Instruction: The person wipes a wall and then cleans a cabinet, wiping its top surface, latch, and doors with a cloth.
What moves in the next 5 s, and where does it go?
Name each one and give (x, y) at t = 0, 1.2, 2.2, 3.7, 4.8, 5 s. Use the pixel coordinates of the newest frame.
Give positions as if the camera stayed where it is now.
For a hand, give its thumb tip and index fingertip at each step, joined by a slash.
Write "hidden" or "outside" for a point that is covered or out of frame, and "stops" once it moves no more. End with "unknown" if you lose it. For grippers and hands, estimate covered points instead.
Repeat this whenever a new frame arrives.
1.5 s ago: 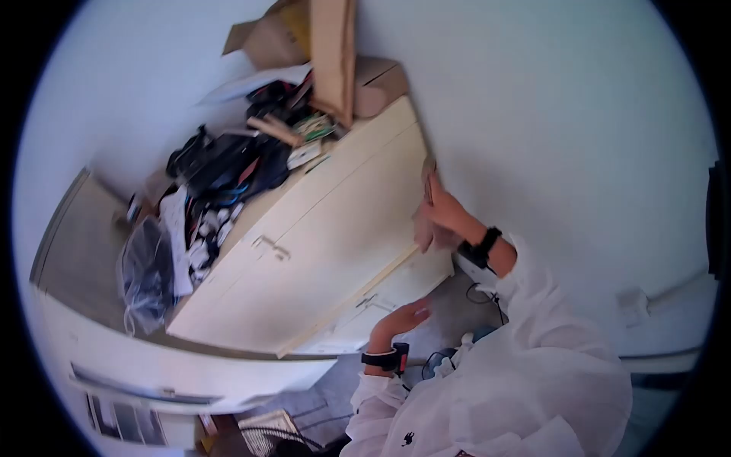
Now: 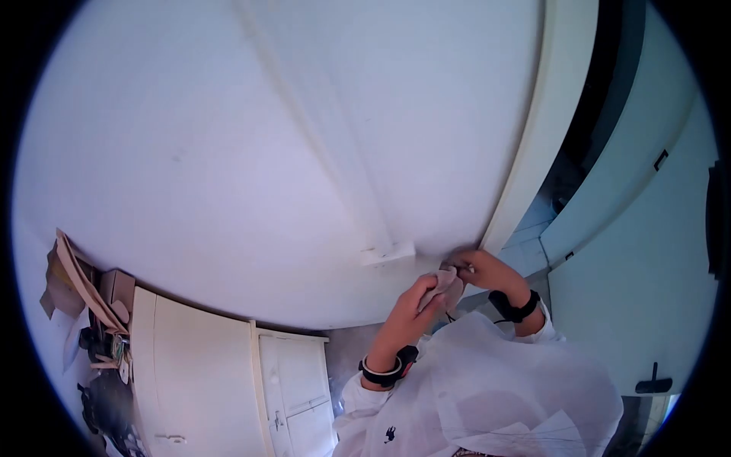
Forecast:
pinkish-brown cloth: (447, 287) (523, 214) (547, 181) (469, 256) (435, 257) (437, 254)
left hand: (444, 295)/(440, 281) (495, 253)/(500, 238) (487, 253)/(483, 229) (431, 276)/(427, 263) (385, 277)/(373, 249) (386, 282)/(374, 250)
right hand: (464, 267)/(454, 261) (527, 219)/(505, 209) (540, 197)/(522, 175) (448, 276)/(437, 256) (421, 268)/(416, 253) (423, 264)/(418, 252)

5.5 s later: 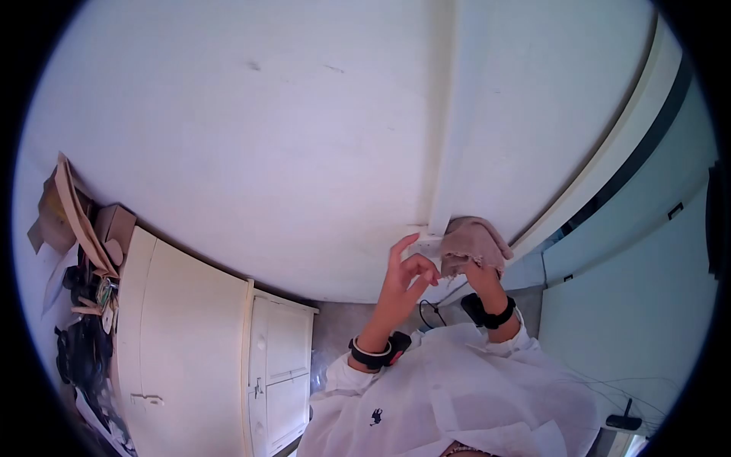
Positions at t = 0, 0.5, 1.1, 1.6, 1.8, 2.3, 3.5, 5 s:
pinkish-brown cloth: (473, 243) (413, 269) (322, 231) (333, 226) (320, 211) (205, 296) (181, 375) (153, 368)
left hand: (429, 269)/(420, 232) (225, 347)/(209, 348) (209, 433)/(197, 435) (200, 435)/(194, 427) (203, 456)/(208, 452) (173, 444)/outside (173, 440)/(170, 447) (168, 441)/(167, 450)
right hand: (459, 255)/(458, 243) (401, 263)/(400, 245) (310, 239)/(315, 221) (320, 225)/(321, 212) (306, 219)/(307, 211) (207, 279)/(202, 269) (186, 393)/(177, 389) (161, 388)/(157, 384)

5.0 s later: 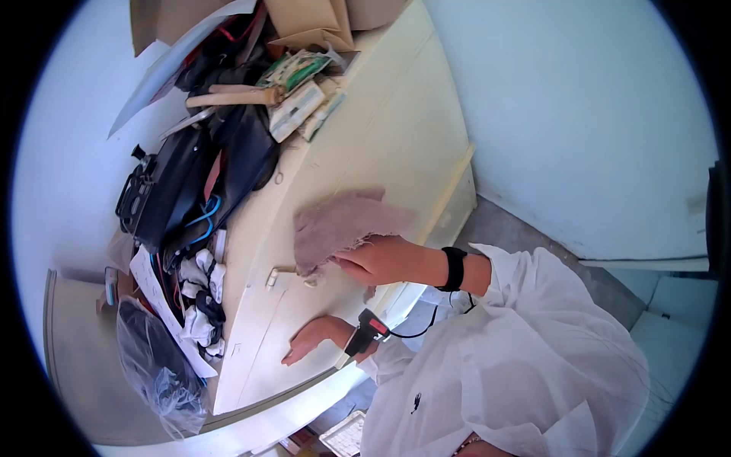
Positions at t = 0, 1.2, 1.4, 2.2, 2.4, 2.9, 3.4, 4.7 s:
pinkish-brown cloth: (340, 226) (259, 256) (278, 227) (288, 219) (291, 222) (286, 245) (276, 252) (282, 232)
left hand: (278, 332)/(266, 343) (316, 301)/(281, 282) (293, 275)/(261, 246) (308, 259)/(274, 237) (304, 267)/(270, 244) (303, 293)/(272, 271) (287, 306)/(261, 288) (281, 288)/(260, 264)
right hand: (343, 264)/(333, 255) (272, 309)/(245, 291) (283, 292)/(261, 280) (307, 264)/(284, 248) (315, 288)/(289, 275) (310, 301)/(283, 293) (303, 301)/(274, 289) (309, 304)/(279, 282)

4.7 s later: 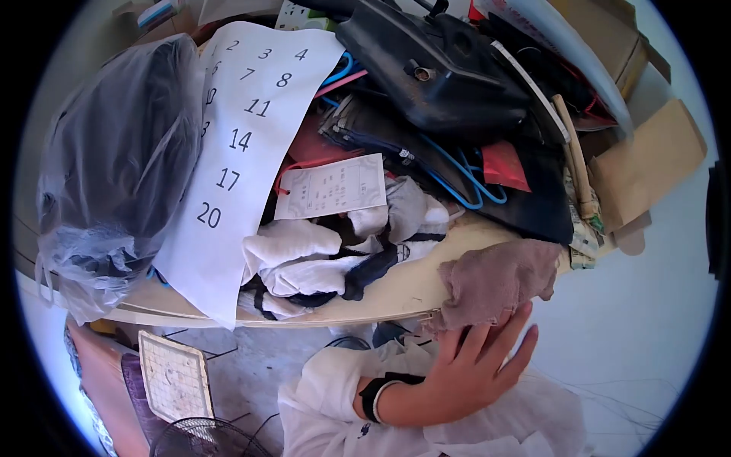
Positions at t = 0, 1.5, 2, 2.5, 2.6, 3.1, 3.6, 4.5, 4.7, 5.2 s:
pinkish-brown cloth: (495, 282) (493, 294) (493, 299) (494, 298) (494, 299) (493, 303) (494, 302) (403, 340) (329, 346) (248, 337)
left hand: (506, 350)/(525, 327) (427, 316)/(428, 288) (422, 314)/(428, 288) (419, 335)/(418, 301) (418, 336)/(417, 301) (439, 326)/(432, 298) (435, 318)/(433, 301) (354, 356)/(334, 360) (303, 360)/(285, 359) (240, 357)/(218, 341)
right hand: (426, 340)/(430, 302) (432, 329)/(422, 300) (422, 330)/(423, 293) (418, 318)/(428, 294) (415, 321)/(422, 297) (417, 310)/(422, 291) (424, 298)/(430, 277) (348, 350)/(349, 325) (301, 348)/(299, 329) (242, 353)/(219, 335)

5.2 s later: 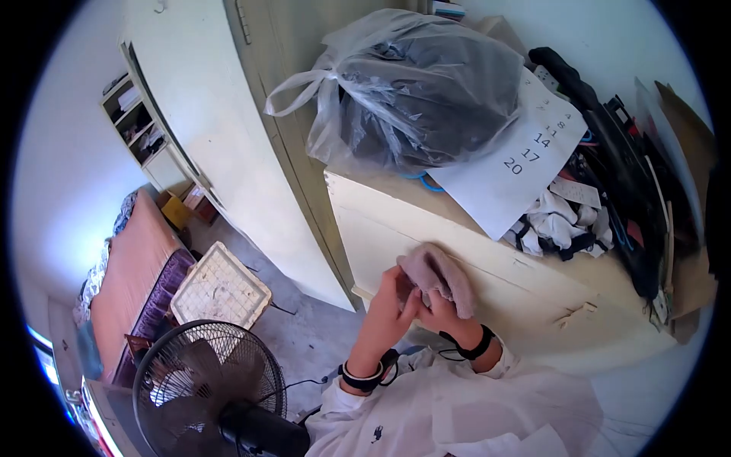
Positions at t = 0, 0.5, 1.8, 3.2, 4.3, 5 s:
pinkish-brown cloth: (439, 275) (459, 312) (621, 366) (618, 368) (587, 367) (516, 363)
left hand: (416, 290)/(406, 267) (335, 364)/(311, 324) (571, 436)/(587, 415) (564, 354)/(567, 344) (553, 335)/(548, 340) (499, 364)/(501, 352)
right hand: (411, 291)/(414, 261) (443, 321)/(439, 304) (628, 359)/(634, 356) (614, 373)/(621, 366) (579, 364)/(578, 363) (501, 369)/(500, 360)

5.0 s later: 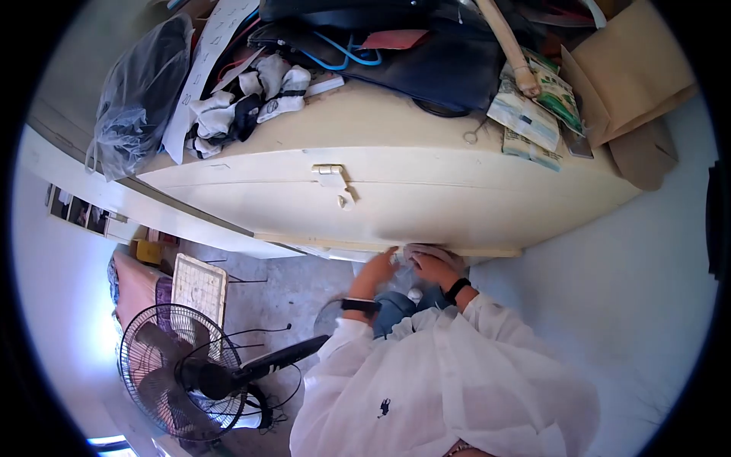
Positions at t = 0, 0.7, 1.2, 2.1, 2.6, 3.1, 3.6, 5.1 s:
pinkish-brown cloth: (432, 254) (400, 250) (367, 248) (320, 246) (290, 244) (279, 242) (289, 240) (309, 236)
left hand: (396, 260)/(397, 247) (388, 266)/(385, 243) (367, 260)/(367, 242) (326, 255)/(323, 239) (305, 246)/(298, 237) (291, 244)/(288, 239) (288, 239)/(286, 236) (290, 262)/(292, 253)
right hand: (414, 264)/(411, 255) (393, 266)/(391, 263) (366, 258)/(367, 254) (328, 257)/(330, 255) (295, 260)/(292, 251) (282, 254)/(283, 245) (287, 255)/(287, 247) (311, 268)/(314, 244)

